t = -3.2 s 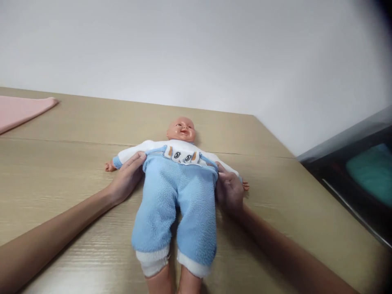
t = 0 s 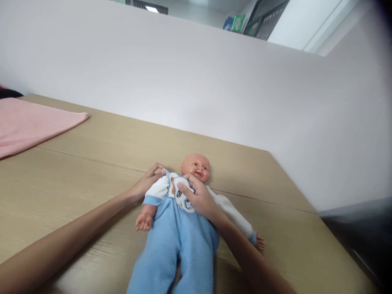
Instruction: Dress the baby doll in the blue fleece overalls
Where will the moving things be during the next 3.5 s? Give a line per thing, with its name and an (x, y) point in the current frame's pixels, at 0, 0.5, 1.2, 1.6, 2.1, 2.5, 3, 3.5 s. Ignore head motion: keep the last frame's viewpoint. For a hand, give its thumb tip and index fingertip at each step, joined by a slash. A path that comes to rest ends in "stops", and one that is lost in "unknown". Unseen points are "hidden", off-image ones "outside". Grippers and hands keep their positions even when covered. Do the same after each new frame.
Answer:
left hand: (170, 170)/(164, 174) (175, 172)/(171, 176) (165, 187)/(167, 182) (164, 190)/(164, 182) unknown
right hand: (176, 182)/(180, 186) (183, 179)/(189, 184) (186, 185)/(192, 191) (193, 198)/(206, 203) (224, 207)/(224, 203) (250, 240)/(249, 226) (238, 211)/(247, 203) (219, 222)/(218, 218)

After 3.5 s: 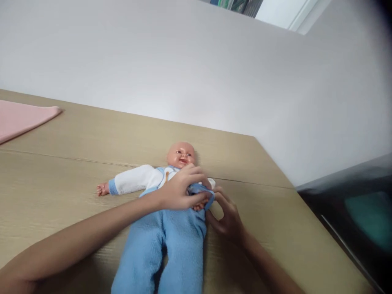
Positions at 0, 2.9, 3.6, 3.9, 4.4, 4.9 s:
left hand: (213, 195)/(210, 193) (195, 179)/(197, 176) (147, 193)/(147, 196) (146, 191)/(146, 194) (140, 215)/(143, 199) outside/(134, 288)
right hand: (205, 207)/(204, 203) (220, 205)/(215, 190) (207, 202)/(205, 205) (203, 205)/(204, 199) (207, 246)/(207, 227) outside

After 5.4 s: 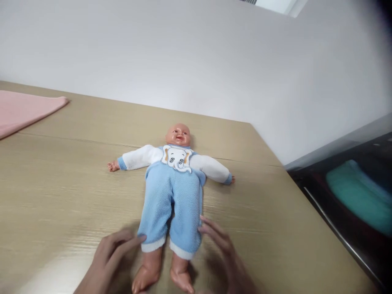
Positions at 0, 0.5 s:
left hand: (136, 276)/(140, 237) (188, 181)/(191, 166)
right hand: (195, 280)/(204, 227) (223, 183)/(224, 169)

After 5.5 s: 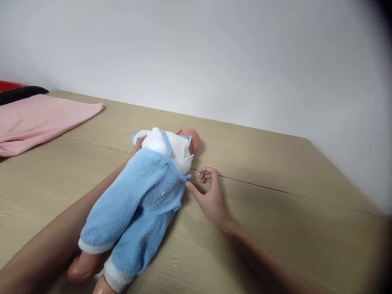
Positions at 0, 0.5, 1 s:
baby doll in white shirt: hidden (167, 172) (189, 194)
blue fleece overalls: (144, 196) (152, 201) (171, 224)
right hand: (188, 181)/(199, 173) (215, 194)/(211, 188) (234, 190)/(215, 183)

